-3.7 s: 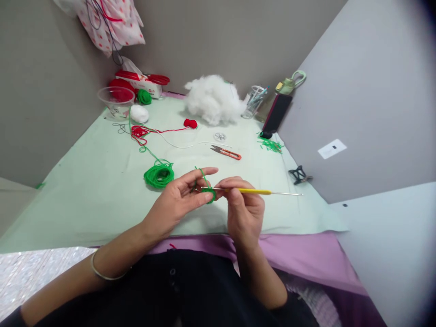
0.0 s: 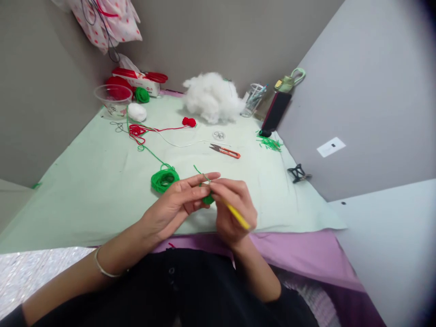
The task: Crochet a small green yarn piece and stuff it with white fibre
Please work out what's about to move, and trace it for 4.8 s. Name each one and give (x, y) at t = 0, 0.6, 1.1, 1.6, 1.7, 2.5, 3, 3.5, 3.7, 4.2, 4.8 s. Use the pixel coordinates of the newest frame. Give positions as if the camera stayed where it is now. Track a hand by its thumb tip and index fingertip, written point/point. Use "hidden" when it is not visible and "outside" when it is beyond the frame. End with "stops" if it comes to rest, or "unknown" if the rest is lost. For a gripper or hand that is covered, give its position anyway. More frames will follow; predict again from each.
yellow-handled crochet hook: (236, 214) (247, 178) (254, 200) (258, 197) (257, 189) (252, 182) (247, 192) (250, 187) (248, 195) (252, 180) (256, 202)
left hand: (212, 184)/(216, 172) (212, 194)/(216, 169) (208, 192)/(211, 168) (209, 186)/(214, 170) (209, 186)/(214, 168) (209, 190)/(218, 171) (216, 195)/(219, 169) (213, 192)/(215, 162) (212, 197)/(212, 158) (212, 195)/(212, 159) (203, 192)/(218, 174)
right hand: (219, 192)/(213, 185) (235, 177)/(225, 182) (226, 196)/(215, 194) (233, 190)/(224, 187) (238, 185)/(229, 185) (238, 180)/(228, 183) (226, 187)/(217, 185) (232, 186)/(222, 184) (226, 190)/(218, 189) (238, 181)/(230, 185) (226, 199)/(215, 199)

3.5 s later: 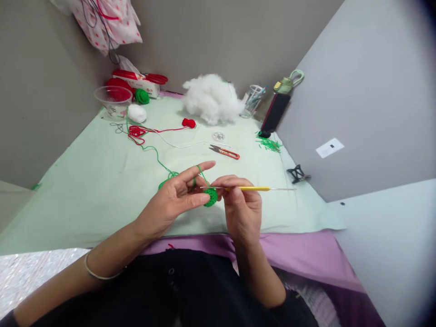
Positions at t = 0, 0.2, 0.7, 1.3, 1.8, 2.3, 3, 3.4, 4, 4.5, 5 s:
yellow-handled crochet hook: (249, 188) (247, 196) (251, 181) (255, 204) (255, 199) (245, 211) (246, 198) (247, 190) (250, 186) (248, 209) (253, 188)
small green crochet piece: (210, 196) (213, 199) (205, 196) (201, 194) (201, 191) (200, 186) (205, 193) (208, 195) (205, 190) (209, 192) (204, 192)
left hand: (212, 193)/(214, 163) (211, 199)/(211, 159) (211, 196)/(212, 161) (202, 194)/(217, 175) (205, 192)/(206, 187) (201, 188)/(214, 175) (210, 183)/(210, 162) (212, 190)/(218, 171) (208, 185)/(210, 166) (211, 189)/(210, 163) (208, 188)/(206, 160)
right hand: (231, 187)/(221, 185) (225, 191)/(218, 190) (237, 182)/(229, 187) (226, 200)/(214, 200) (232, 194)/(220, 195) (219, 198)/(209, 197) unknown

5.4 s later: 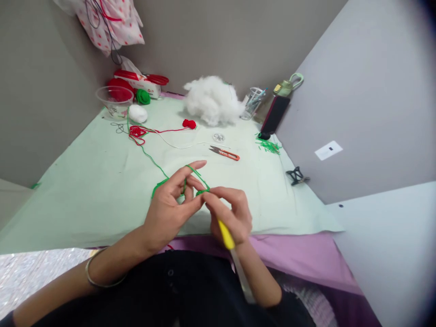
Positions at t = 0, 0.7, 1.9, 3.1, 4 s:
yellow-handled crochet hook: (227, 236) (247, 193) (259, 191) outside (249, 123)
small green crochet piece: (202, 193) (209, 194) (204, 189) outside (219, 146)
loose green yarn bundle: (160, 189) (160, 189) hidden (149, 140) (123, 143)
left hand: (210, 194)/(206, 166) (212, 190)/(211, 164) (210, 186)/(216, 173) (158, 138)/(157, 141) (184, 103)/(206, 145)
right hand: (213, 202)/(203, 197) (226, 187)/(217, 186) (238, 186)/(227, 185) (375, 97)/(359, 97) (238, 119)/(226, 127)

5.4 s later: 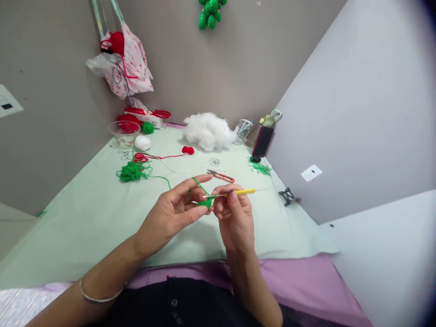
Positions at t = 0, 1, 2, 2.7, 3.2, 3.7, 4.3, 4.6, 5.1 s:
yellow-handled crochet hook: (238, 193) (219, 248) (241, 204) (248, 200) (232, 253) (248, 208) (245, 212) (226, 244) (245, 206)
small green crochet piece: (206, 203) (204, 202) (211, 211) (204, 214) (203, 208) (202, 207) (207, 214) (208, 211) (214, 214)
left hand: (208, 206)/(211, 176) (208, 203)/(206, 181) (211, 205)/(216, 189) (208, 213)/(215, 190) (211, 207)/(209, 184) (206, 203)/(212, 187) (208, 210)/(214, 189) (213, 207)/(216, 192) (213, 208)/(221, 196)
right hand: (231, 189)/(222, 192) (208, 214)/(199, 211) (226, 200)/(219, 200) (232, 201)/(223, 204) (210, 220)/(204, 213) (232, 203)/(224, 204) (228, 208)/(220, 208) (214, 215)/(209, 208) (229, 202)/(221, 201)

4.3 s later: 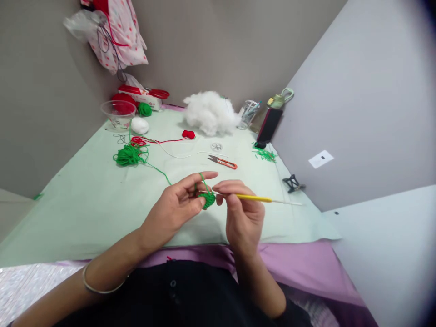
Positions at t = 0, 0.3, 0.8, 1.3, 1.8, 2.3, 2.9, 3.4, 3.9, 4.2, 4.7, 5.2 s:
yellow-handled crochet hook: (249, 197) (227, 230) (249, 191) (249, 185) (261, 208) (242, 240) (257, 212) (232, 230) (249, 193) (249, 187) (257, 203) (261, 216)
left hand: (208, 195)/(216, 173) (214, 192)/(217, 176) (213, 193)/(222, 181) (214, 203)/(220, 175) (208, 202)/(217, 177) (208, 201)/(214, 179) (208, 191)/(213, 177) (213, 196)/(214, 173) (212, 198)/(222, 181) (214, 205)/(220, 179) (209, 202)/(218, 181) (211, 202)/(217, 180)
right hand: (230, 193)/(221, 193) (215, 200)/(209, 193) (231, 187)/(223, 186) (238, 185)/(227, 189) (233, 204)/(221, 201) (216, 211)/(209, 205) (234, 204)/(226, 199) (213, 202)/(208, 195) (230, 190)/(221, 188) (236, 187)/(226, 191) (233, 201)/(220, 199) (232, 210)/(221, 205)

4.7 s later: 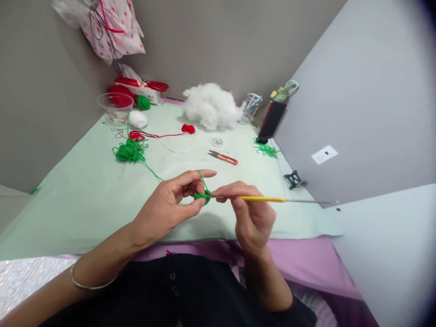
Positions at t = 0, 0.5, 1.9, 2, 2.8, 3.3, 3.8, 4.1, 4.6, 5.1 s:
yellow-handled crochet hook: (258, 199) (262, 212) (257, 204) (260, 202) (224, 238) (244, 194) (248, 192) (246, 183) (249, 195) (248, 193)
small green crochet piece: (203, 197) (203, 196) (200, 197) (203, 197) (206, 202) (209, 202) (207, 199) (201, 202) (205, 198) (209, 207)
left hand: (208, 198)/(217, 175) (209, 198)/(216, 174) (206, 192)/(213, 172) (207, 194)/(215, 175) (214, 192)/(216, 171) (215, 197)/(217, 173) (212, 197)/(216, 167) (206, 198)/(221, 176) (210, 203)/(215, 166) (218, 214)/(221, 174)
right hand: (233, 197)/(219, 194) (232, 205)/(220, 200) (237, 198)/(226, 194) (238, 195)/(231, 192) (211, 204)/(205, 199) (227, 191)/(220, 189) (231, 191)/(223, 190) (240, 181)/(230, 187) (234, 196)/(221, 198) (235, 196)/(227, 197)

